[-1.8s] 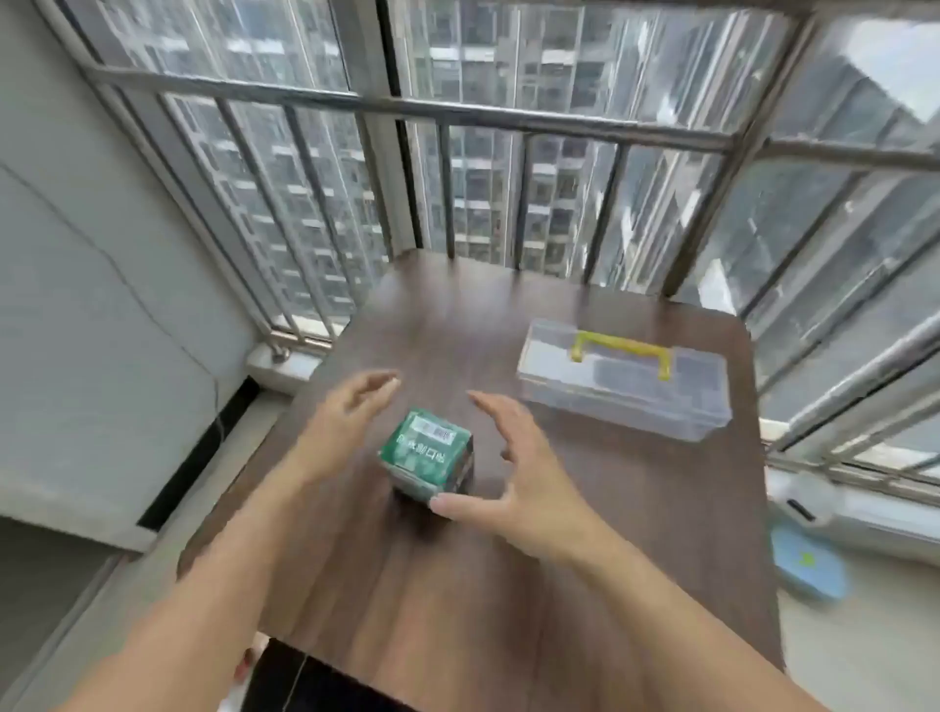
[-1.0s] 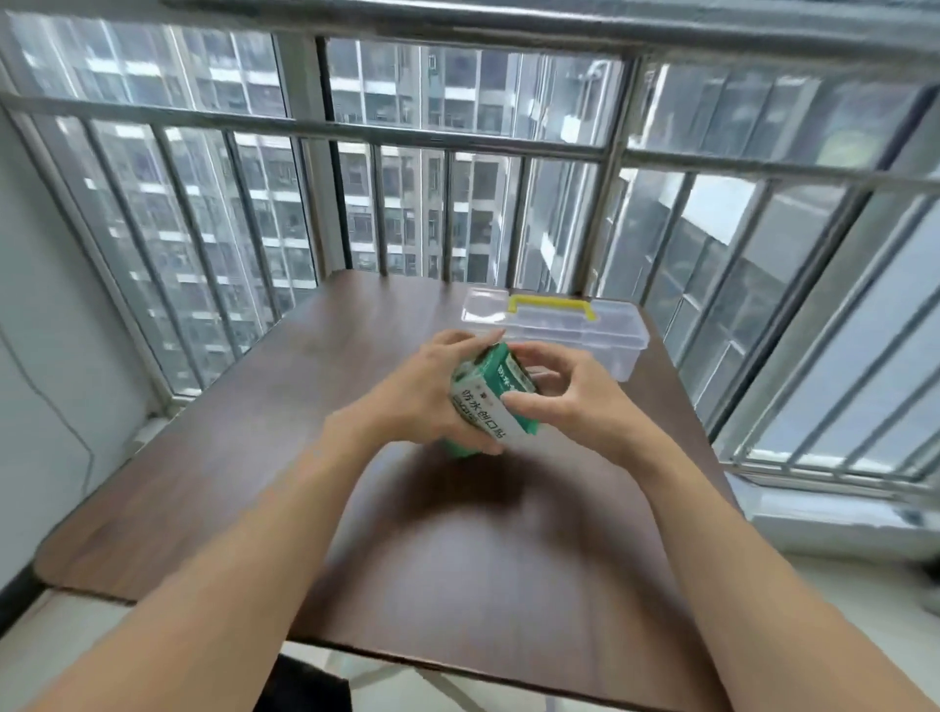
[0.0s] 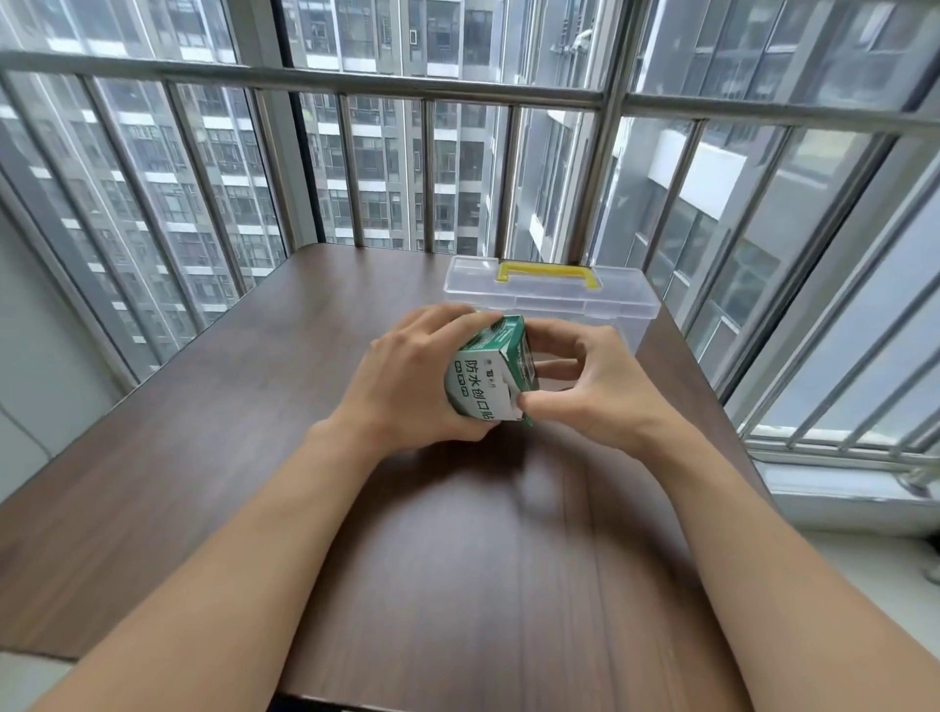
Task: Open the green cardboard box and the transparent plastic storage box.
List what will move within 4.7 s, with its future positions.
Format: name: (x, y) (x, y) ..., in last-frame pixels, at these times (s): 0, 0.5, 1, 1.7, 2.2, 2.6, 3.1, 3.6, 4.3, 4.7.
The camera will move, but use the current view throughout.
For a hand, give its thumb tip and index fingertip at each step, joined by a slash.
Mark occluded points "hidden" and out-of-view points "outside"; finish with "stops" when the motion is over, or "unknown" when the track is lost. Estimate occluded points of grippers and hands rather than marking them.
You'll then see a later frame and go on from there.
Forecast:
green cardboard box: (489, 371) (474, 355) (472, 350) (475, 350) (493, 372) (481, 387) (479, 390) (445, 386) (370, 350) (360, 346)
clear plastic storage box with yellow handle: (552, 301) (552, 301) (552, 301) (552, 301) (552, 301) (552, 301) (552, 301) (552, 301) (540, 305) (548, 339)
left hand: (498, 419)/(498, 311) (494, 401)/(481, 299) (490, 393)/(468, 294) (493, 394)/(467, 297) (525, 393)/(484, 284) (477, 356)/(486, 329) (480, 361)/(485, 323) (393, 336)/(399, 309) (339, 307)/(317, 257) (525, 419)/(530, 385)
right hand: (524, 399)/(500, 336) (498, 378)/(513, 310) (508, 352)/(508, 336) (558, 321)/(580, 310) (500, 338)/(501, 307) (498, 364)/(508, 323) (540, 334)/(521, 302) (501, 343)/(495, 326) (584, 331)/(565, 280) (639, 356)/(609, 335)

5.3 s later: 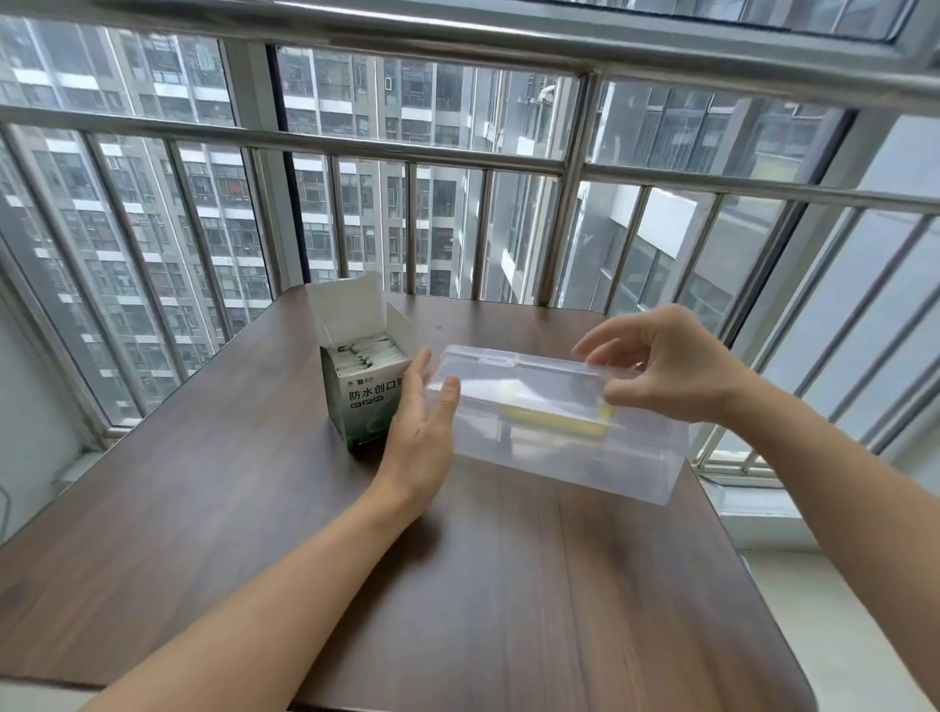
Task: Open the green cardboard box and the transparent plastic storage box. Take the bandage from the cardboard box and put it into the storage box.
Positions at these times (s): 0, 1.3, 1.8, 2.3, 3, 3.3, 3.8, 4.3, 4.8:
green cardboard box: (366, 391) (366, 391) (366, 391) (366, 391) (395, 413) (393, 411) (384, 410) stops
clear plastic storage box with yellow handle: (558, 423) (563, 411) (561, 418) (558, 413) (551, 375) stops
left hand: (462, 371)/(441, 346) (484, 410)/(466, 347) (488, 468)/(490, 382) (425, 365)/(387, 346) (400, 448)/(389, 379) (401, 447)/(386, 377) (400, 436)/(377, 375) stops
right hand: (603, 391)/(575, 359) (616, 349)/(603, 349) (543, 442)/(546, 428) (532, 442)/(564, 440) (393, 356)/(386, 371) (367, 374)/(381, 376) (367, 356)/(355, 366) (357, 349)/(354, 364) (383, 340)/(372, 346)

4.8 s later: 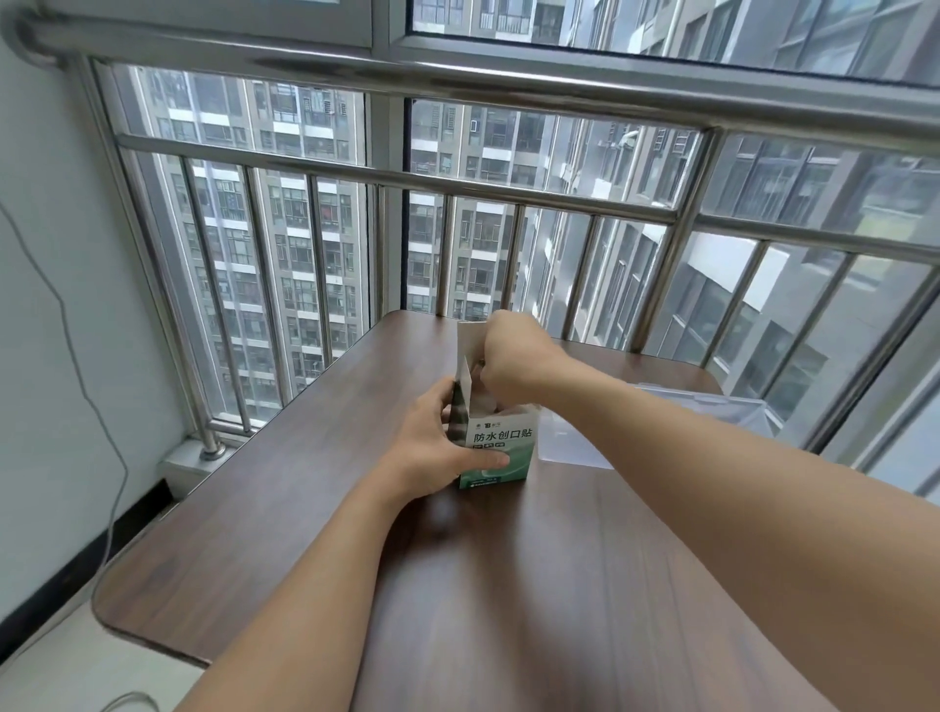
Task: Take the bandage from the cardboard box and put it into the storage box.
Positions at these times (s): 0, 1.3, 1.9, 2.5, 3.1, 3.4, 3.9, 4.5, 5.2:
green cardboard box: (495, 439) (461, 411) stops
clear plastic storage box with yellow handle: (655, 427) (655, 427) (655, 427) (655, 427) (655, 427) (655, 427) (655, 427) (675, 472) (663, 473)
bunch of wrapped bandages: hidden (696, 386) (689, 413) (671, 430) (683, 443) (677, 434) hidden hidden (760, 537)
left hand: (502, 469)/(482, 406) (607, 386)/(589, 373) (603, 414)/(588, 409) (605, 428)/(624, 417) (576, 391)/(613, 414) (614, 406)/(623, 418) (672, 315)/(619, 303) (637, 506)/(624, 494) (638, 517)/(625, 503)
right hand: (497, 373)/(489, 379) (634, 381)/(623, 376) (632, 402)/(624, 412) (625, 420)/(622, 421) (608, 432)/(595, 433) (605, 470)/(622, 361) (648, 346)/(646, 341) (667, 456)/(727, 478) (718, 513)/(727, 530)

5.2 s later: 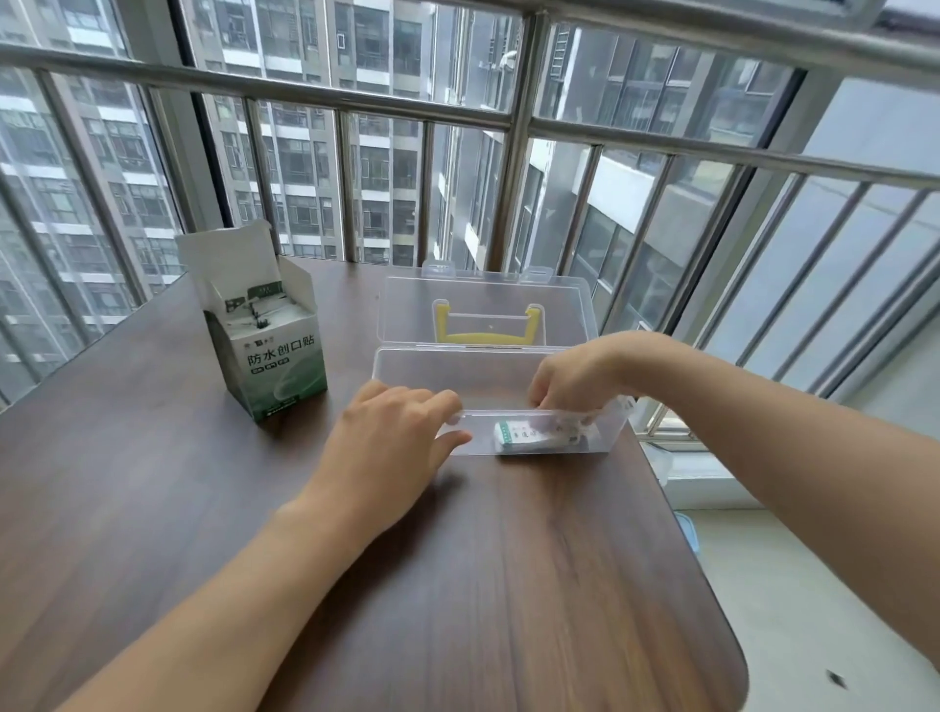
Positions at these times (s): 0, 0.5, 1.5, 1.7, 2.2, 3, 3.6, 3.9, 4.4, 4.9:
bunch of wrapped bandages: (536, 435) (554, 436) (554, 436) (554, 436) (558, 446) (548, 425) (542, 403) (543, 405) (539, 397) (532, 389)
left hand: (466, 436)/(449, 425) (464, 435)/(448, 423) (463, 423)/(445, 391) (456, 432)/(440, 415) (458, 437)/(442, 421) (457, 433)/(446, 418) (455, 432)/(446, 419) (457, 430)/(447, 419) (456, 428)/(446, 418) (455, 424)/(439, 402)
right hand: (547, 417)/(554, 432) (497, 419)/(472, 438) (470, 370)/(494, 421) (512, 399)/(506, 412) (553, 464)/(520, 441) (552, 433)/(510, 398) (543, 390)/(549, 391) (532, 391)/(536, 382) (566, 379)/(567, 387) (530, 385)/(532, 377)

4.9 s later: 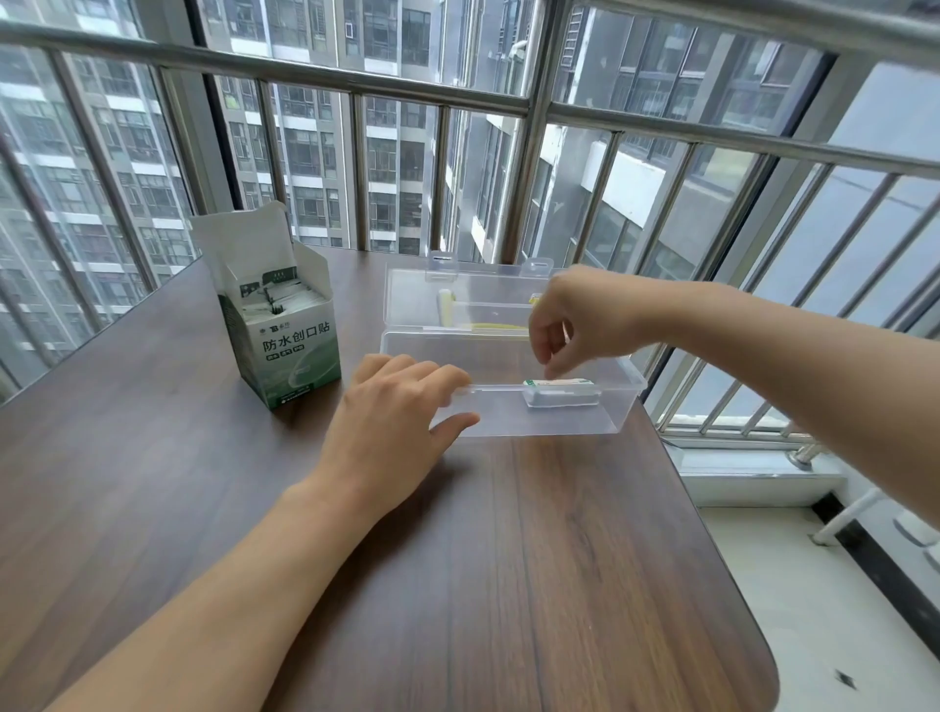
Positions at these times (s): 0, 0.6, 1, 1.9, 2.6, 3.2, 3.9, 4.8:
clear plastic storage box with yellow handle: (507, 373) (510, 370) (525, 352) (488, 337) stops
bunch of wrapped bandages: hidden hidden hidden hidden (269, 298) (347, 236) (458, 389) (453, 408)
left hand: (474, 413)/(458, 392) (473, 412)/(454, 372) (469, 383)/(447, 323) (300, 386)/(241, 311) (290, 376)/(245, 314) (135, 266)/(115, 216) (464, 330)/(515, 364) (474, 397)/(506, 391)
right hand: (549, 375)/(553, 367) (541, 371)/(555, 364) (375, 287)/(393, 294) (280, 304)/(278, 302) (257, 302)/(263, 293) (389, 237)/(374, 214) (429, 459)/(436, 282) (433, 481)/(446, 324)

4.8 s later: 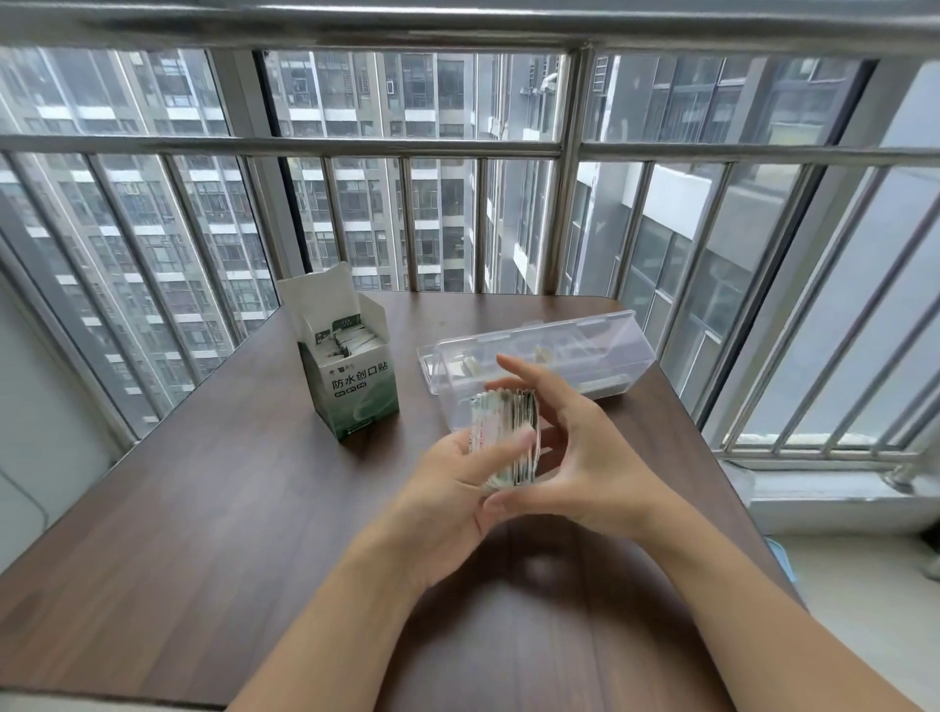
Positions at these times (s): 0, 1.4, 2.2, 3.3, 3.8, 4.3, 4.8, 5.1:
bunch of wrapped bandages: (505, 436) (480, 414) (470, 416) (492, 426) (503, 424) stops
left hand: (523, 425)/(554, 419) (507, 428)/(496, 401) (499, 430)/(471, 398) (513, 428)/(520, 419) (534, 431)/(533, 406) (535, 448)/(533, 412) (505, 422)/(528, 411) (495, 410)/(515, 398)
right hand: (490, 504)/(494, 360) (550, 382)/(524, 385) (533, 393)/(514, 397) (527, 398)/(486, 413) (497, 408)/(481, 402) (484, 420)/(482, 425) (499, 415)/(500, 422) (505, 414)/(506, 420)

